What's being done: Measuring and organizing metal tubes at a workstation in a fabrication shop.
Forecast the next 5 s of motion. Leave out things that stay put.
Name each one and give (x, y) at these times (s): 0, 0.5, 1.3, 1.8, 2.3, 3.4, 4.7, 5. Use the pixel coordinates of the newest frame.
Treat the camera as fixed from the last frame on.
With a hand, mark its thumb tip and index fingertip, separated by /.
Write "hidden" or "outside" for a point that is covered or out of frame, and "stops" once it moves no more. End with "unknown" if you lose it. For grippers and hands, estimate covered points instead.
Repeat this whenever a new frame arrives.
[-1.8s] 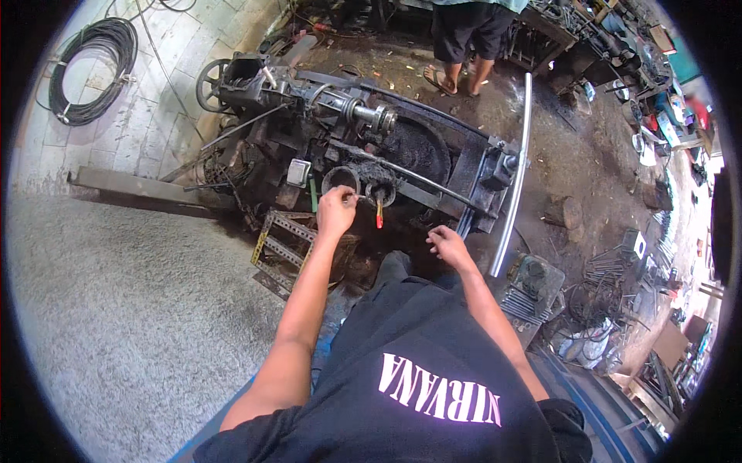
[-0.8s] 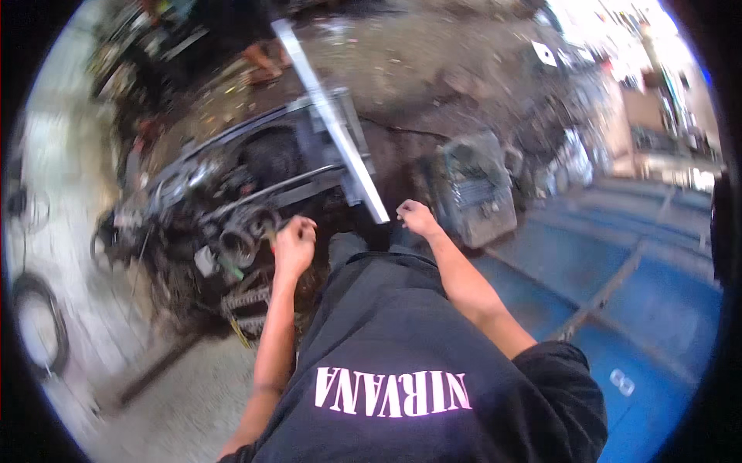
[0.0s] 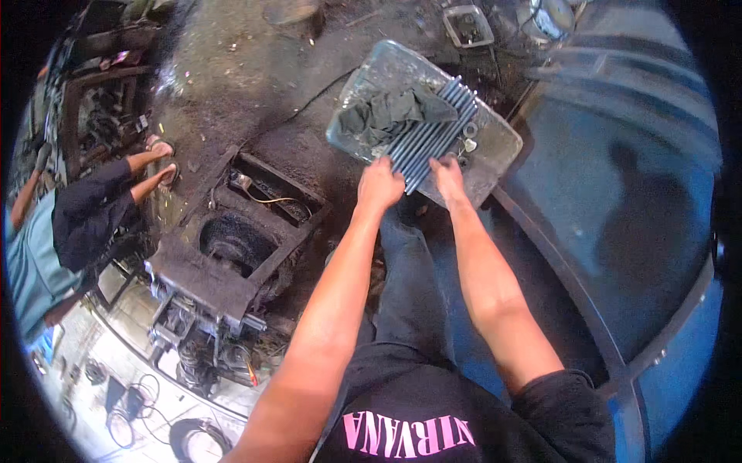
bundle of short metal tubes: (436, 139) (439, 133) (438, 149) (447, 184) (438, 191) (306, 329) (265, 358) (187, 395)
left hand: (396, 174)/(388, 161) (402, 164)/(390, 143) (422, 171)/(406, 164) (432, 185)/(424, 183) (403, 290)/(389, 276) (238, 301)/(248, 304) (242, 370)/(248, 374) (176, 394)/(181, 398)
right hand: (429, 163)/(438, 163) (412, 146)/(433, 156) (425, 162)/(423, 158) (437, 180)/(431, 188) (417, 222)/(412, 214) (293, 378)/(299, 366) (294, 374)/(281, 353) (272, 353)/(257, 332)

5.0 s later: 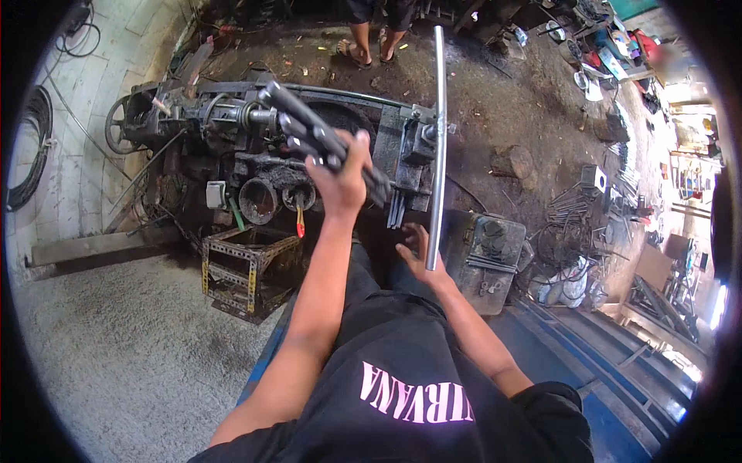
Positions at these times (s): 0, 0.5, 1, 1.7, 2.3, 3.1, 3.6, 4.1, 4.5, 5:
bundle of short metal tubes: (327, 147) (373, 99) (375, 171) (335, 199) (358, 235) (383, 194) (384, 180) (385, 174) stops
left hand: (365, 139)/(355, 147) (398, 103)/(394, 113) (400, 151)/(394, 149) (361, 207)/(356, 217) (377, 232)/(374, 238) (378, 213)/(370, 199) (370, 204)/(367, 188) (370, 198)/(375, 180) (351, 207)/(354, 204) (369, 202)/(373, 184)
right hand: (398, 249)/(409, 228) (420, 264)/(423, 254) (421, 249)/(422, 242) (369, 263)/(362, 223) (367, 270)/(374, 252) (370, 223)/(368, 221) (370, 215)/(369, 211) (391, 225)/(391, 219) (394, 243)/(389, 244) (371, 239)/(366, 236)

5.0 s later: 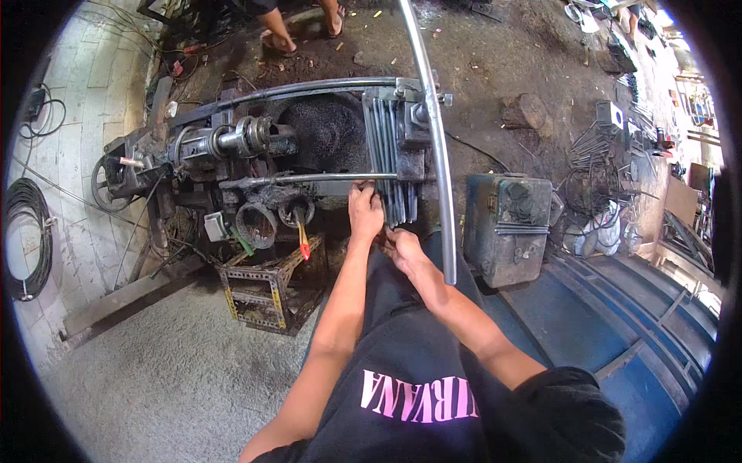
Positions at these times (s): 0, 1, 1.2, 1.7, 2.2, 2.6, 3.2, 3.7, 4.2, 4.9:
left hand: (375, 194)/(374, 174) (382, 178)/(368, 148) (382, 180)/(370, 149) (376, 204)/(364, 187) (477, 240)/(485, 216) (469, 246)/(468, 234) (470, 239)/(467, 232) (469, 229)/(465, 224) (458, 238)/(453, 233) (441, 249)/(436, 243)
right hand: (387, 231)/(381, 229) (408, 216)/(393, 211) (431, 211)/(400, 205) (445, 205)/(418, 206) (492, 236)/(499, 228) (496, 223)/(501, 237) (501, 227)/(496, 231) (508, 228)/(505, 231) (494, 219)/(491, 228) (519, 271)/(519, 270)

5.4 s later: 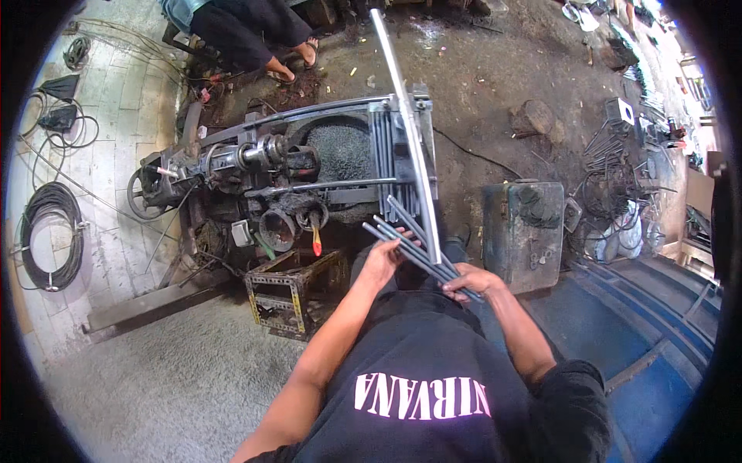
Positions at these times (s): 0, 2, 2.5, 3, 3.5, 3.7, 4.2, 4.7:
bundle of short metal tubes: (425, 251) (393, 175) (388, 174) (383, 168) stops
left hand: (398, 243)/(404, 231) (383, 196)/(381, 185) (376, 200)/(371, 194) (370, 201)/(363, 182) (382, 200)/(374, 181) (379, 190)/(373, 174) (373, 199)/(372, 182) (367, 201)/(368, 187)
right hand: (446, 293)/(443, 288) (410, 214)/(412, 221) (420, 232)/(398, 226) (419, 224)/(400, 212) (431, 223)/(407, 219) (424, 222)/(400, 220) (428, 218)/(396, 213) (423, 212)/(402, 201)

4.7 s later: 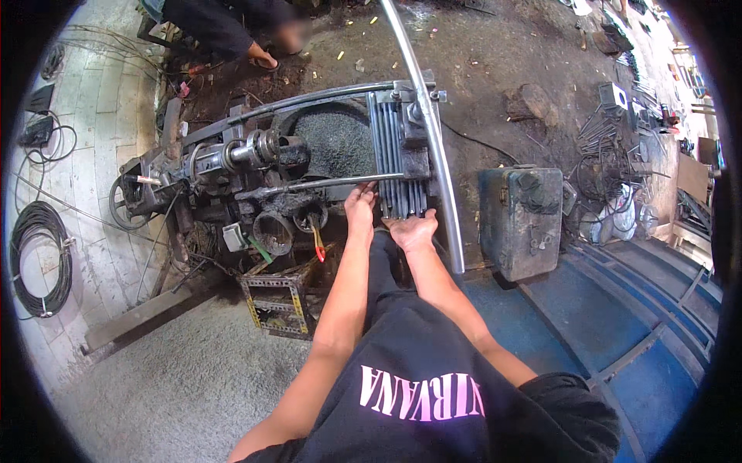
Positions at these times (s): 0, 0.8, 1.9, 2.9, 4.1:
left hand: (368, 194)/(369, 178) (378, 226)/(378, 208) (218, 291)/(226, 277) (285, 285)/(286, 284) (308, 284)/(302, 284)
right hand: (428, 203)/(405, 192) (424, 220)/(411, 226) (354, 223)/(355, 200) (231, 242)/(226, 225) (275, 222)/(271, 208)

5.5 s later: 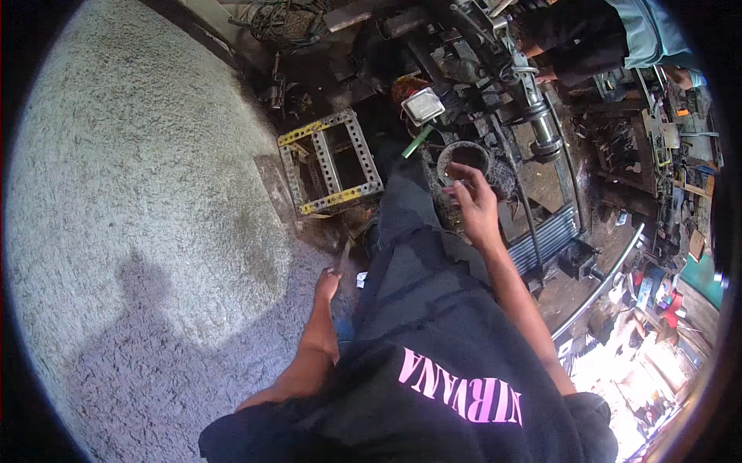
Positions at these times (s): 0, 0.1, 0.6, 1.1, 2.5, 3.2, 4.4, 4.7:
slotted angle-iron stool with yellow paint: (329, 164) (329, 164) (329, 164) (337, 176) (343, 198) (327, 194) hidden hidden
flat narrow metal bar: (343, 258) (347, 268) (349, 291) (349, 291) hidden hidden hidden hidden
left hand: (340, 275)/(332, 270) (343, 282)/(337, 278) (290, 183)/(269, 188) (316, 203)/(294, 200) (312, 194)/(288, 185) (318, 190)/(299, 173) (248, 147)/(251, 136) (327, 83)/(327, 81)
right hand: (458, 185)/(457, 168) (448, 184)/(447, 166) (438, 175)/(437, 158) (449, 182)/(450, 166) (495, 186)/(494, 170) (479, 175)/(479, 161) (513, 166)/(520, 158) (502, 180)/(510, 173)

